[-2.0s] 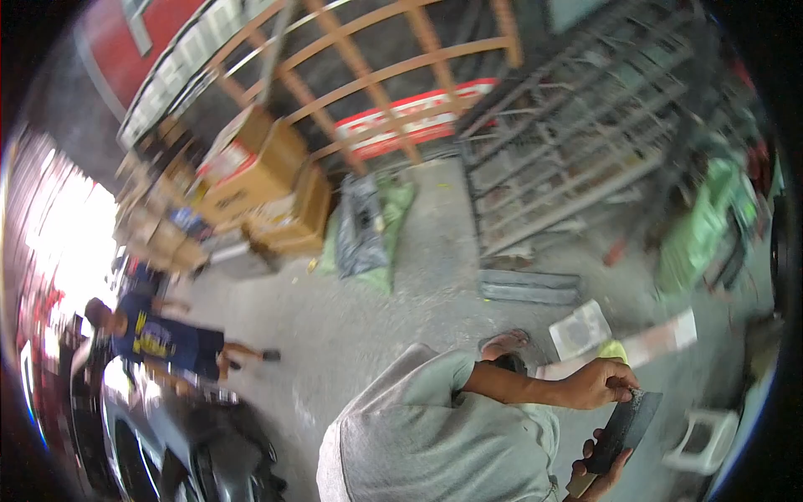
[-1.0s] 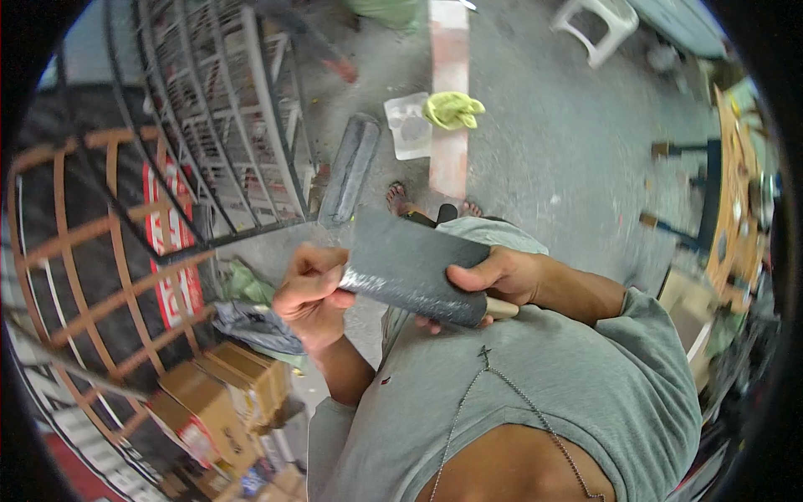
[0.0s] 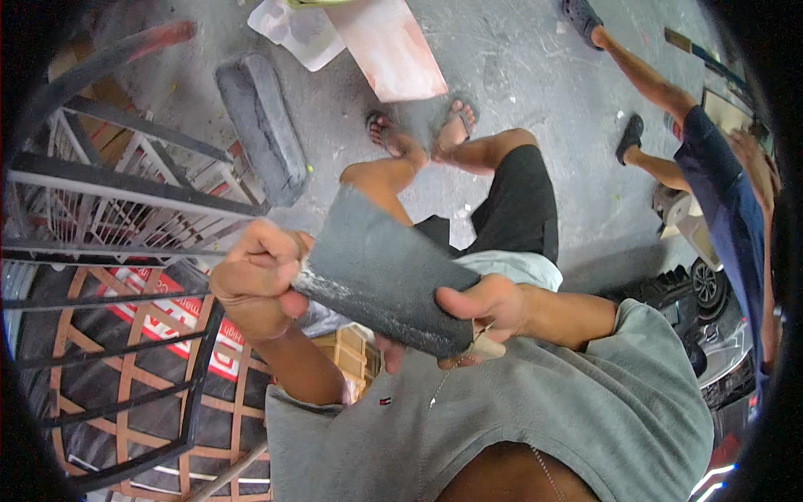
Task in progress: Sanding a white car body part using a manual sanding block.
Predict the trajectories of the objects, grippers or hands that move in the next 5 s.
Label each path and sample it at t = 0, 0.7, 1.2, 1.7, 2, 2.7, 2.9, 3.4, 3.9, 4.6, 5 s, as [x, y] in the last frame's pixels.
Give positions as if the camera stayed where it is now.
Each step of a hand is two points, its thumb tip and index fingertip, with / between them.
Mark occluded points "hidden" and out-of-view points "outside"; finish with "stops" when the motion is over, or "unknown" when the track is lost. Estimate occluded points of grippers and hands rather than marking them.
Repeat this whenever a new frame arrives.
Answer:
sanding block wrapped in dark sandpaper: [386, 279] [387, 105] [415, 92] [402, 138] [399, 145] [388, 114] [426, 76] [443, 64] [437, 70] [430, 52] [430, 55]
yellow-green cloth: [314, 4] [314, 4] [314, 4] [314, 4] [314, 4] [314, 4] [314, 4] outside outside stops
left hand: [300, 302]/[286, 276] [332, 117]/[322, 94] [368, 100]/[350, 82] [388, 148]/[364, 128] [375, 164]/[349, 142] [351, 111]/[327, 92] [374, 31]/outside outside outside stops
right hand: [431, 291]/[372, 325] [412, 106]/[377, 132] [425, 115]/[410, 100] [428, 184]/[402, 137] [418, 162]/[402, 146] [403, 145]/[390, 118] [436, 104]/[429, 77] [476, 95]/[445, 64] [456, 91]/[432, 64] [449, 80]/[427, 50] [446, 86]/[428, 54]

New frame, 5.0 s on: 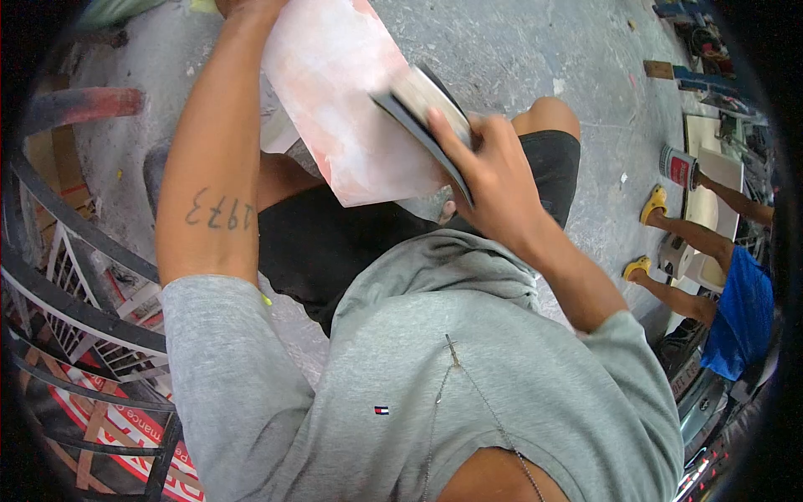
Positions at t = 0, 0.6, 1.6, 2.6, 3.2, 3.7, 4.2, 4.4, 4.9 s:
sanding block wrapped in dark sandpaper: [427, 117] [404, 85] [400, 73] [433, 136] [361, 6] outside outside [404, 60] outside
long white and pink car body part: [341, 90] [335, 83] [335, 78] [339, 75] [334, 68] [335, 72] [326, 61] [323, 50] [325, 60]
yellow-green cloth: [201, 5] outside outside outside outside outside outside outside outside
right hand: [451, 174]/[425, 110] [435, 145]/[412, 75] [426, 131]/[405, 68] [438, 154]/[407, 93] [398, 64]/[372, 8] [387, 54]/[363, 2] [390, 48]/outside [420, 103]/[399, 45] [384, 37]/outside

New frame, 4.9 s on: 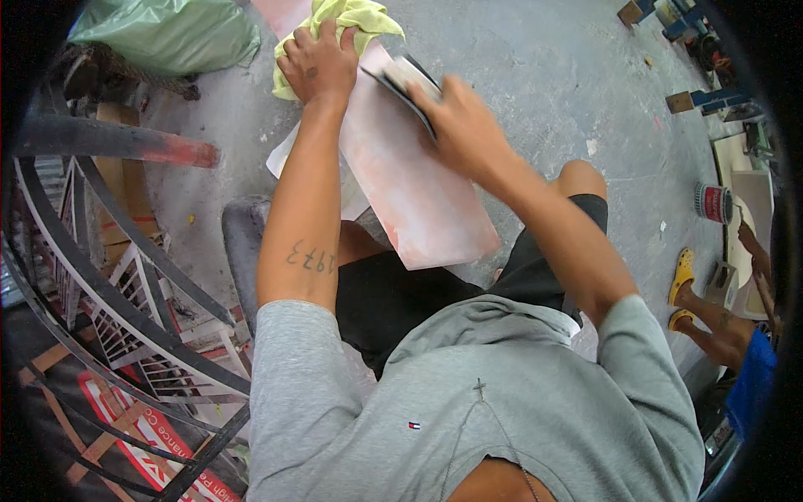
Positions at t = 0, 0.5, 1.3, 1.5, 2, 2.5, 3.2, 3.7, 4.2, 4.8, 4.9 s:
sanding block wrapped in dark sandpaper: [406, 88] [394, 61] [412, 100] [424, 109] [444, 152] [435, 154] [419, 138] [427, 131] [435, 134] [433, 147] [454, 173]
long white and pink car body part: [386, 144] [383, 134] [382, 136] [385, 133] [382, 129] [378, 133] [372, 119] [374, 122] [374, 124] [378, 155] [377, 143]
yellow-green cloth: [336, 31] [338, 34] [335, 31] [337, 31] [336, 31] [331, 38] [336, 30] [334, 29] [330, 29] [276, 69] [277, 70]
left hand: [353, 31]/[330, 25] [354, 32]/[328, 26] [350, 27]/[328, 27] [350, 27]/[326, 25] [350, 28]/[326, 25] [352, 29]/[324, 23] [351, 28]/[326, 25] [348, 28]/[323, 25] [345, 25]/[324, 17] [336, 20]/[313, 14] [334, 20]/[312, 14]
right hand: [432, 128]/[412, 85] [428, 108]/[406, 65] [443, 136]/[414, 93] [455, 148]/[423, 104] [466, 185]/[439, 142] [463, 180]/[428, 140] [451, 166]/[420, 131] [455, 156]/[428, 123] [465, 177]/[437, 132] [470, 206]/[446, 157] [478, 222]/[457, 174]

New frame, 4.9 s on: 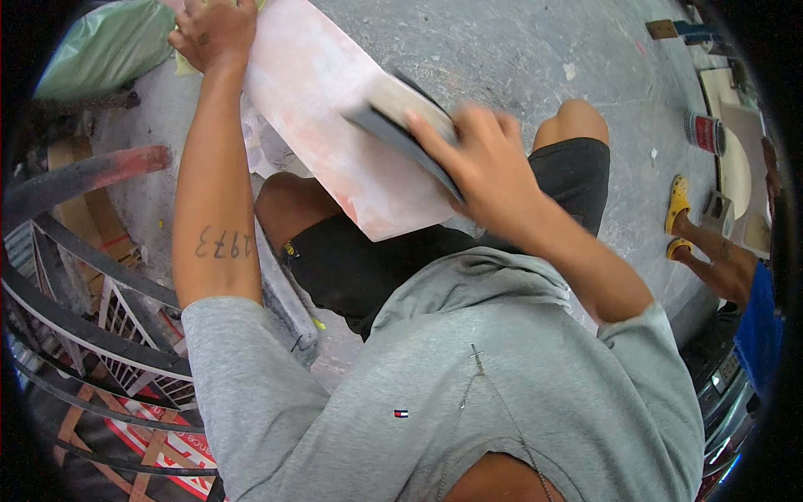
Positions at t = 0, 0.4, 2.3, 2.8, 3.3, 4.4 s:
sanding block wrapped in dark sandpaper: [409, 120] [368, 87] [475, 205] [444, 153] [418, 111] [408, 125]
long white and pink car body part: [320, 100] [317, 110] hidden hidden [351, 132] [329, 113]
right hand: [448, 172]/[411, 122] [426, 143]/[382, 88] [494, 240]/[462, 189] [484, 183]/[432, 145] [480, 173]/[439, 129] [456, 170]/[407, 128]

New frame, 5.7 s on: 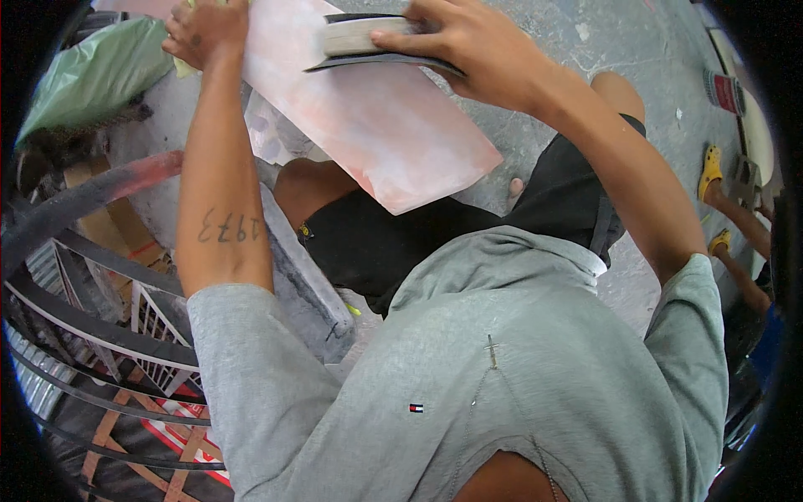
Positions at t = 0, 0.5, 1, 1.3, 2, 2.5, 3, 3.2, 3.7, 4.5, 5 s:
sanding block wrapped in dark sandpaper: [379, 44] [391, 43] [437, 98] [382, 75] [438, 131] [379, 87] [325, 29] outside [440, 77] [414, 110] [363, 78]
long white and pink car body part: [333, 90] [324, 84] [318, 77] [293, 65] [304, 77] [290, 72] [307, 87] [313, 78] [337, 92] [330, 82] [332, 106]
yellow-green cloth: [188, 60] [185, 57] outside outside [200, 14] outside outside outside [183, 62] stops
right hand: [455, 65]/[390, 43] [472, 80]/[399, 49] [486, 143]/[433, 96] [460, 134]/[408, 90] [470, 155]/[424, 114] [441, 124]/[383, 81] [379, 54]/[348, 42] [408, 13]/[384, 4] [497, 109]/[440, 77] [458, 138]/[409, 101] [433, 127]/[379, 83]

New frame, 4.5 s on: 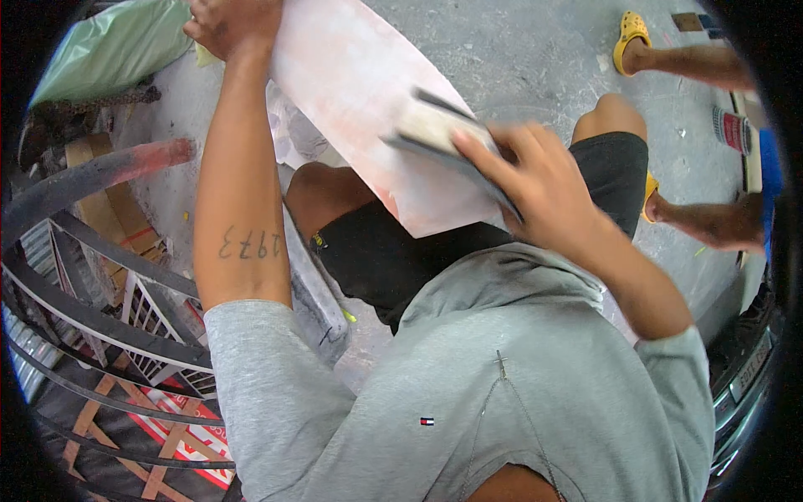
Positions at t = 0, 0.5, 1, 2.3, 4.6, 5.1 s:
sanding block wrapped in dark sandpaper: [448, 138] [400, 98] [361, 38] [510, 73] [495, 110] [515, 148]
long white and pink car body part: [355, 90] [353, 114] [351, 101] [312, 83] hidden hidden
yellow-green cloth: [206, 53] [204, 51] outside outside hidden hidden
right hand: [486, 170]/[446, 129] [462, 155]/[418, 106] [432, 71]/[395, 48] [515, 104]/[505, 107] [484, 121]/[482, 126] [504, 154]/[493, 127]

